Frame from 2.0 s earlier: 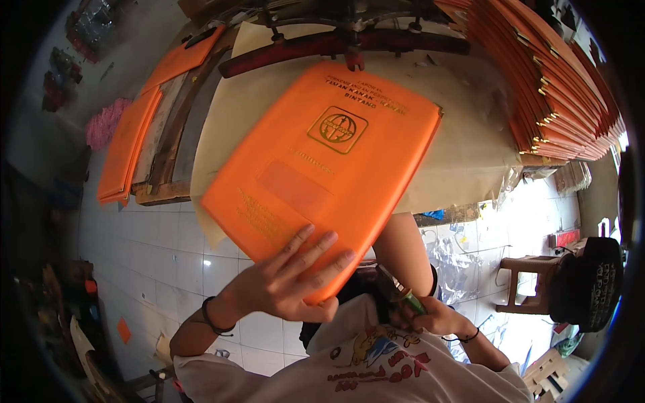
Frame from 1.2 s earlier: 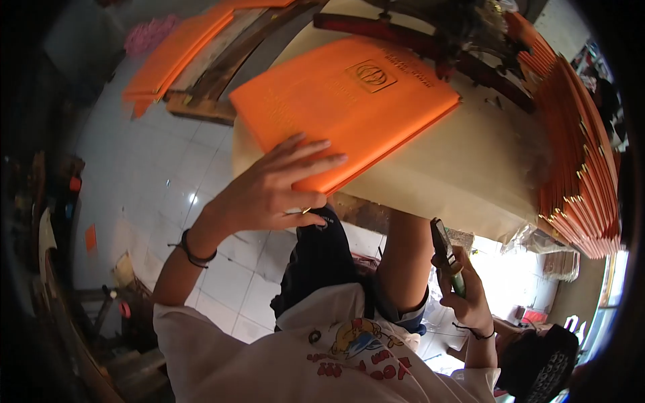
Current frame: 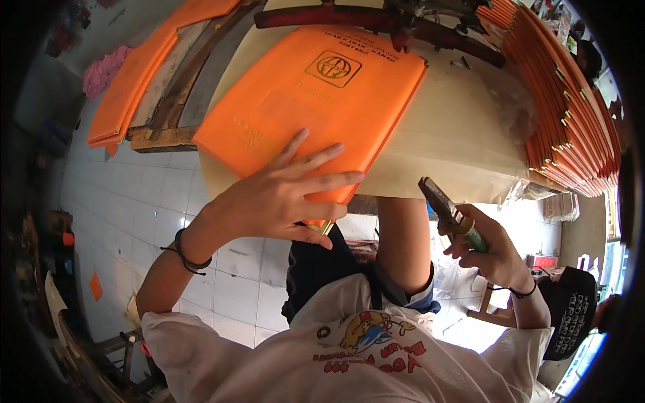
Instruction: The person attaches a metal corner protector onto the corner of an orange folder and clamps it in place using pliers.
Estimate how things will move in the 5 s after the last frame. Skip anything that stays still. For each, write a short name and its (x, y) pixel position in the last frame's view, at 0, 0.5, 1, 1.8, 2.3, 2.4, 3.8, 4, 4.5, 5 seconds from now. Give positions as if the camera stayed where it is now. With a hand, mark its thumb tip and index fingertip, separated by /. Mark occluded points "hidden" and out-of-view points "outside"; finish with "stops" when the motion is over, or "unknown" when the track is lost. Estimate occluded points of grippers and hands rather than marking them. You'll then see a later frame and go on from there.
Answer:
orange folder with gold print: (310, 113) (314, 114) (303, 128) (282, 102) (288, 99) (288, 99) (284, 102) (284, 102) (284, 102) (280, 105)
pliers with green and yellow handles: (456, 219) (429, 144) (381, 145) (450, 166) (454, 152) (453, 153) (434, 165) (433, 166) (436, 169) (439, 174)
gold metal corner protector: (326, 228) (323, 227) (348, 249) (372, 163) (376, 158) (375, 158) (371, 166) (372, 166) (373, 166) (370, 169)
left hand: (323, 249)/(329, 217) (295, 212)/(312, 194) (311, 238)/(324, 218) (354, 167)/(370, 137) (367, 167)/(371, 141) (366, 166)/(371, 141) (355, 173)/(360, 150) (364, 174)/(360, 152) (365, 175)/(362, 158) (361, 174)/(358, 157)
right hand: (463, 263)/(448, 222) (437, 194)/(417, 162) (404, 189)/(391, 173) (467, 196)/(465, 189) (479, 165)/(464, 159) (480, 165)/(466, 164) (465, 159)/(454, 162) (466, 160)/(449, 160) (471, 170)/(448, 158) (471, 177)/(452, 163)

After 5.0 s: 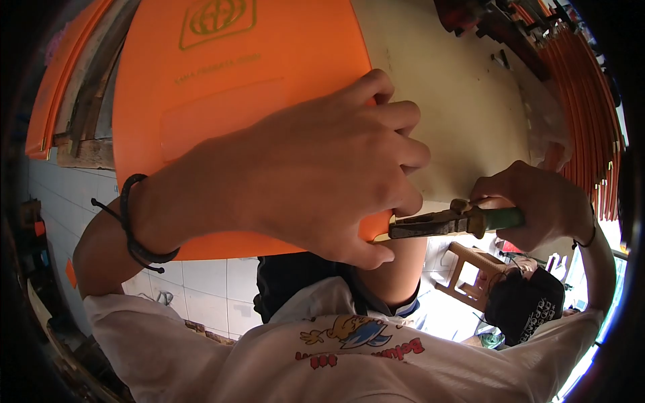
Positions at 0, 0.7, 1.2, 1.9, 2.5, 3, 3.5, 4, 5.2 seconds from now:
orange folder with gold print: (237, 101) (238, 104) (240, 100) (236, 99) (238, 101) (236, 100) (238, 99) (239, 100) (217, 68)
pliers with green and yellow handles: (464, 221) (466, 223) (465, 221) (465, 215) (459, 214) (462, 213) (462, 210) (462, 207) (455, 75)
gold metal corner protector: (386, 233) (387, 232) (389, 231) (391, 230) hidden hidden (389, 233) (387, 239) (399, 141)
left hand: (371, 238)/(370, 208) (381, 241)/(374, 209) (384, 244)/(366, 207) (381, 241)/(368, 204) (380, 239)/(367, 202) (384, 241)/(368, 205) (372, 240)/(368, 198) (369, 250)/(371, 202) (385, 153)/(377, 109)
right hand: (501, 243)/(481, 209) (507, 232)/(494, 214) (500, 233)/(469, 213) (509, 220)/(482, 195) (502, 227)/(476, 197) (507, 224)/(472, 206) (515, 222)/(480, 211) (501, 210)/(473, 194) (478, 109)/(470, 87)

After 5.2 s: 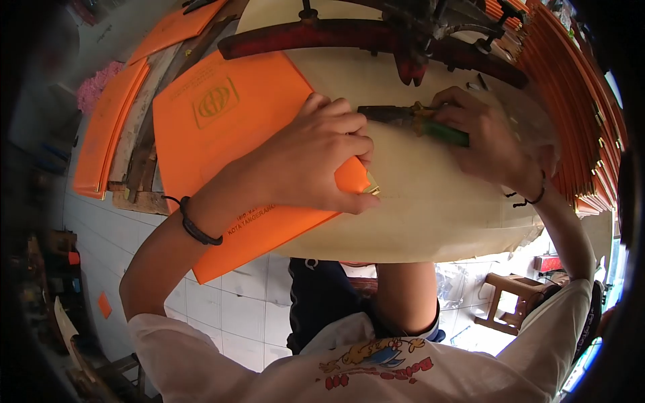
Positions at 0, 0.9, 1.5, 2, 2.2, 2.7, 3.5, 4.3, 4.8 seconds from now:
orange folder with gold print: (240, 151) (244, 134) (246, 134) (248, 135) (246, 136) (242, 137) (244, 135) (232, 151) (232, 163)
left hand: (362, 197)/(351, 165) (341, 214)/(346, 158) (340, 212)/(345, 156) (339, 213)/(345, 159) (338, 214)/(344, 159) (337, 213)/(342, 157) (340, 211)/(347, 154) (355, 214)/(350, 154) (264, 241)/(236, 187)
right hand: (447, 142)/(435, 125) (366, 197)/(369, 157) (370, 198)/(373, 158) (365, 199)/(368, 159) (361, 200)/(367, 158) (359, 202)/(370, 159) (369, 191)/(371, 156) (376, 209)/(389, 169) (436, 179)/(453, 136)

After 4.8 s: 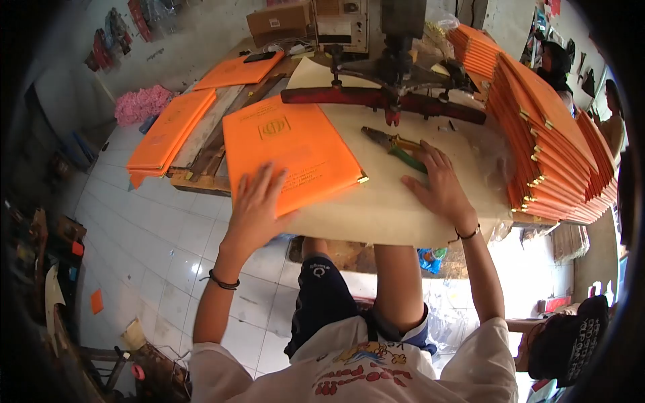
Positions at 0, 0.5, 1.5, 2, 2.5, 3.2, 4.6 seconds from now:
orange folder with gold print: (287, 156) (290, 178) (266, 166) (270, 166) (274, 162) (286, 182) (301, 184)
gold metal corner protector: (363, 178) (372, 216) (250, 247) (252, 246) (255, 249) (258, 282) (256, 265)
left hand: (295, 212)/(287, 170) (267, 245)/(279, 214) (208, 214)/(228, 181) (326, 179)/(303, 136) (275, 219)/(295, 168) (292, 241)/(306, 194) (367, 166)/(363, 151)
right hand: (407, 180)/(418, 154) (411, 177)/(418, 155) (415, 178)/(421, 151) (411, 171)/(422, 147) (416, 172)/(426, 148) (422, 166)/(431, 145) (416, 166)/(421, 154)

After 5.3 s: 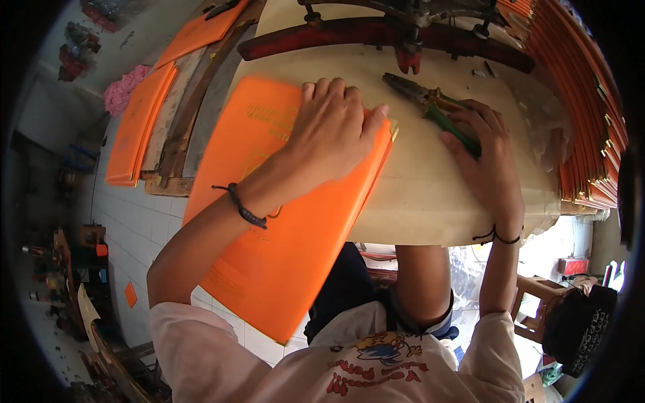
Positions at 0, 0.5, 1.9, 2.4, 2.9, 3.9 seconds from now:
orange folder with gold print: (282, 207) (278, 223) (284, 195) (279, 193) (276, 197) (282, 205)
left hand: (381, 111)/(351, 112) (387, 117)/(366, 111) (381, 115)/(371, 104) (382, 117)/(369, 102) (387, 118)/(369, 103) (397, 159)/(392, 127)

